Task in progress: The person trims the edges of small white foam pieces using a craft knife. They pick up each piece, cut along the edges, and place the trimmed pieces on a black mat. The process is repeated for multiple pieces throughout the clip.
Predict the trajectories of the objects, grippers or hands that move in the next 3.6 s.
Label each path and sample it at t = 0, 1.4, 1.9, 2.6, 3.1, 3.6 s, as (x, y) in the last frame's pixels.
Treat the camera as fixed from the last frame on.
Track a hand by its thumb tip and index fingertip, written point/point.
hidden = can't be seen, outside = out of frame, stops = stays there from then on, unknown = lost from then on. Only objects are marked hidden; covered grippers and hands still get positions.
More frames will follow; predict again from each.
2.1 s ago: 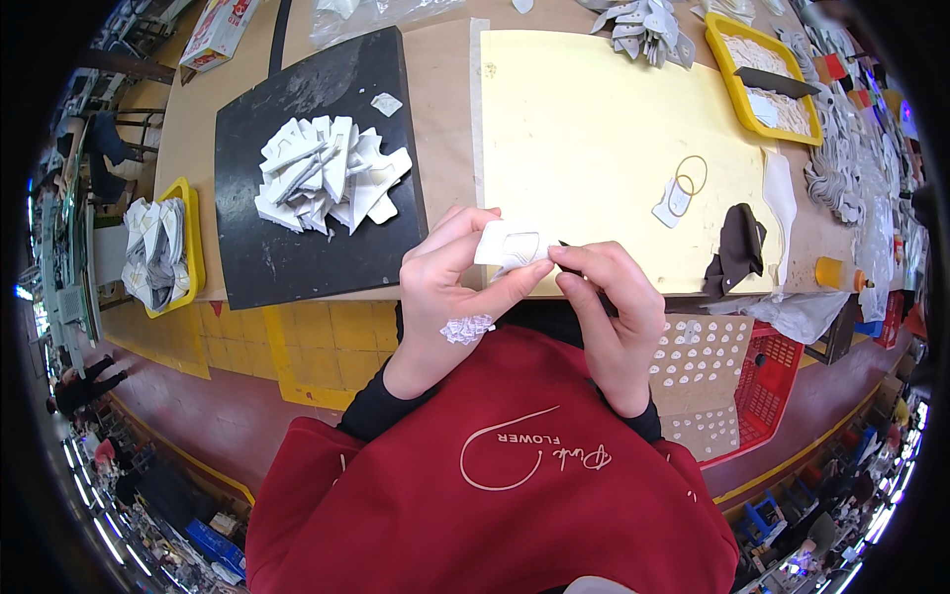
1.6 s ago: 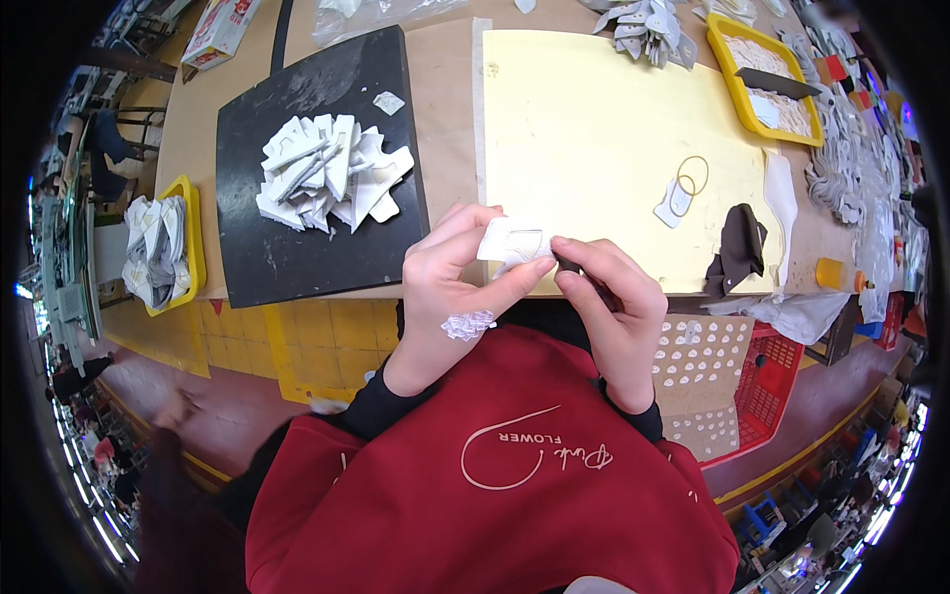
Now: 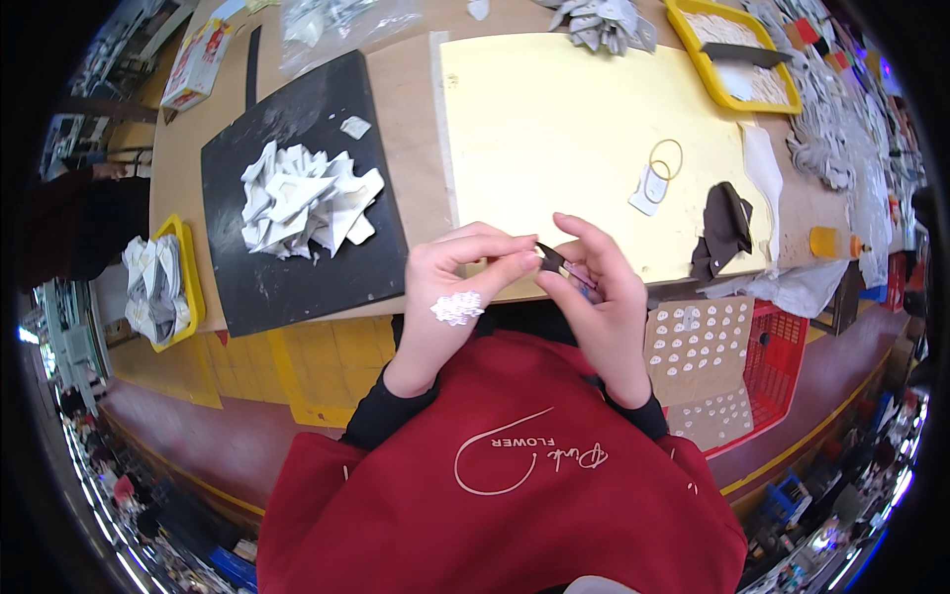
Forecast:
blue-handled thread snips: (567, 272) (620, 219) stops
clump of small white paper scraps: (457, 307) (198, 310) (197, 329) (313, 282) (455, 266) (529, 158)
left hand: (529, 258)/(532, 244) (174, 240)/(178, 218) (176, 249)/(180, 236) (352, 186)/(366, 167) (517, 244)/(502, 158) (554, 111)/(544, 31)

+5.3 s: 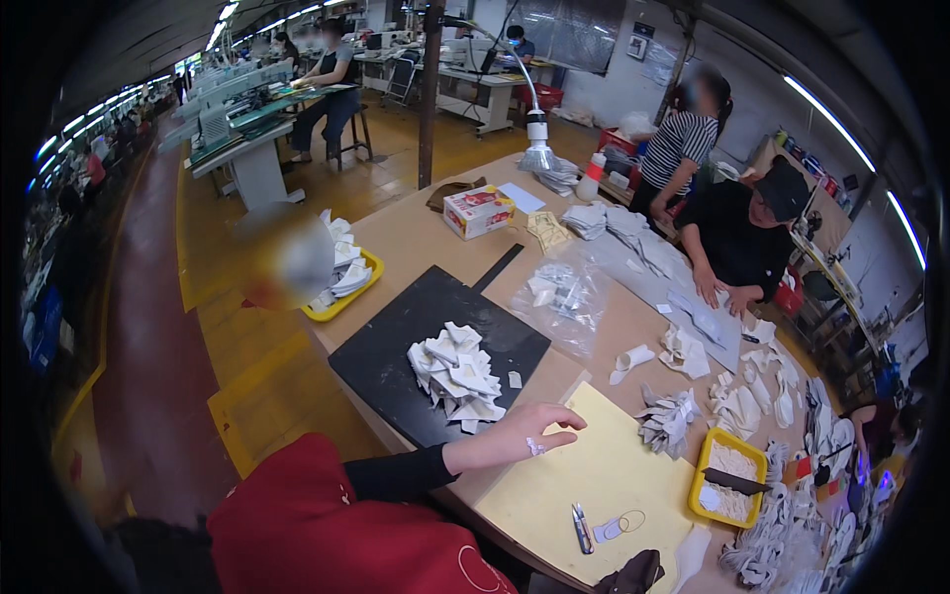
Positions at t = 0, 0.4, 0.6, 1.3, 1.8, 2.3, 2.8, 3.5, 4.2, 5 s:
clump of small white paper scraps: (534, 445) (560, 488) (541, 482) (533, 487) (534, 489) (534, 493) (538, 487) (532, 497) stops
left hand: (575, 439)/(580, 425) (586, 481)/(599, 460) (574, 476)/(593, 442) (576, 481)/(588, 461) (574, 476)/(587, 455) (571, 478)/(584, 453) (540, 460)/(576, 436) (543, 470)/(580, 447) (549, 473)/(576, 439) (552, 485)/(575, 436)
right hand: (661, 534)/(672, 523) (603, 539)/(637, 520) (532, 498)/(539, 481) (544, 504)/(561, 495) (542, 500)/(554, 492) (539, 498)/(549, 495) (539, 492)/(549, 487) (537, 502)/(547, 499) (533, 504)/(545, 499) (536, 498)/(557, 498)

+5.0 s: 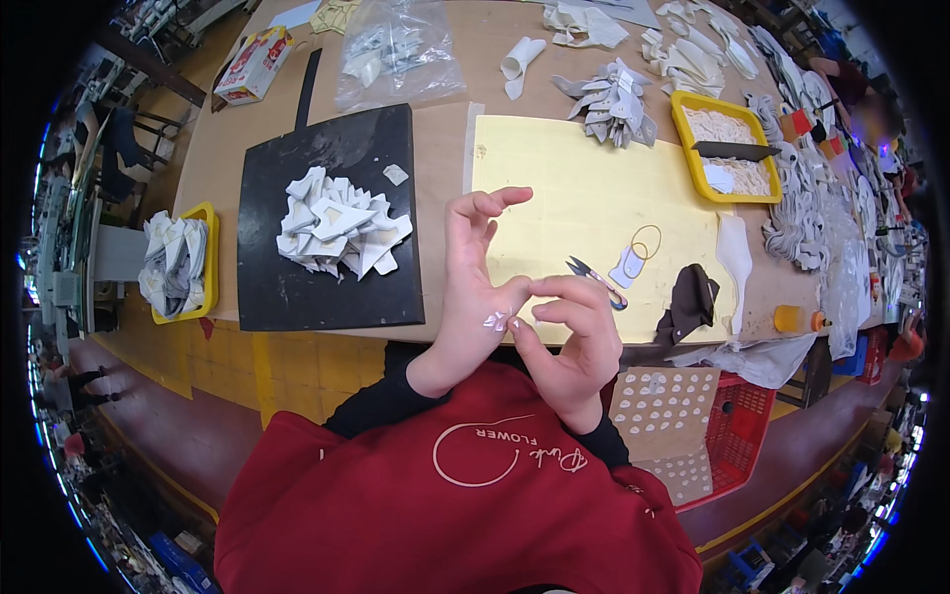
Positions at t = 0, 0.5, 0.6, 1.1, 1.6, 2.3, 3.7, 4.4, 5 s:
clump of small white paper scraps: (497, 321) (507, 336) (506, 337) (504, 344) (502, 341) (502, 324) (507, 313) (520, 285) hidden
left hand: (523, 283)/(503, 207) (497, 280)/(480, 224) (496, 278)/(476, 226) (496, 286)/(464, 237) (495, 282)/(466, 228) (496, 270)/(504, 212) (486, 258)/(491, 203) (528, 265)/(535, 213) (524, 259)/(526, 204)
right hand: (515, 314)/(535, 307) (513, 333)/(531, 334) (512, 333)/(533, 336) (505, 335)/(538, 346) (503, 335)/(538, 343) (526, 325)/(555, 307) (502, 320)/(517, 295) (519, 300)/(527, 279) (510, 305)/(524, 270)

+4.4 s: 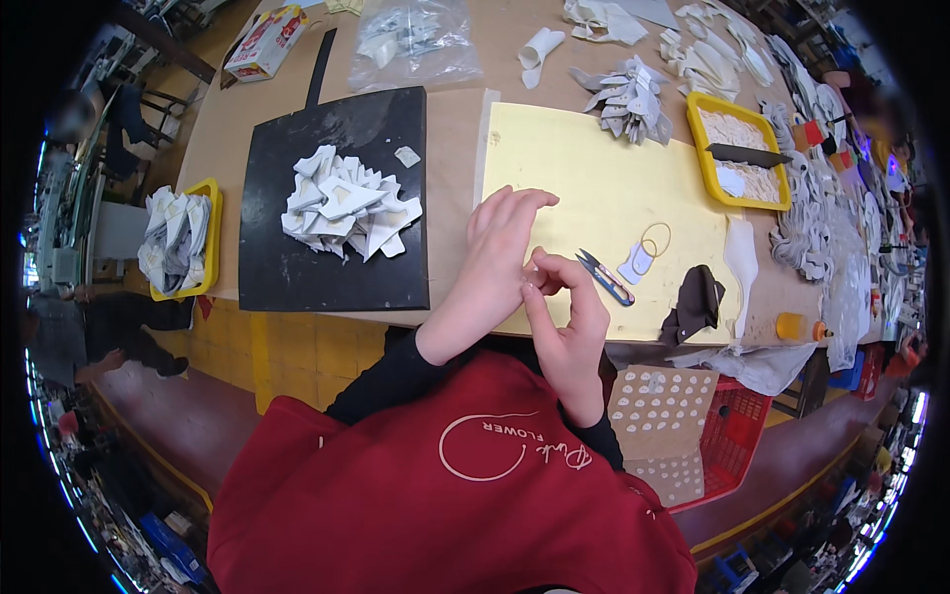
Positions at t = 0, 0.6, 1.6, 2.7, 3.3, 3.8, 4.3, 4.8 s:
left hand: (537, 255)/(547, 203) (533, 249)/(539, 193) (520, 252)/(526, 217) (154, 304)/(137, 266) (293, 559)/(324, 571) outside outside (182, 438)/(180, 433)
right hand: (528, 290)/(537, 269) (519, 295)/(535, 259) (777, 369)/(775, 365) (719, 332)/(715, 327) (732, 335)/(725, 326) (773, 363)/(771, 362) (745, 247)/(749, 227) (359, 194)/(385, 153)

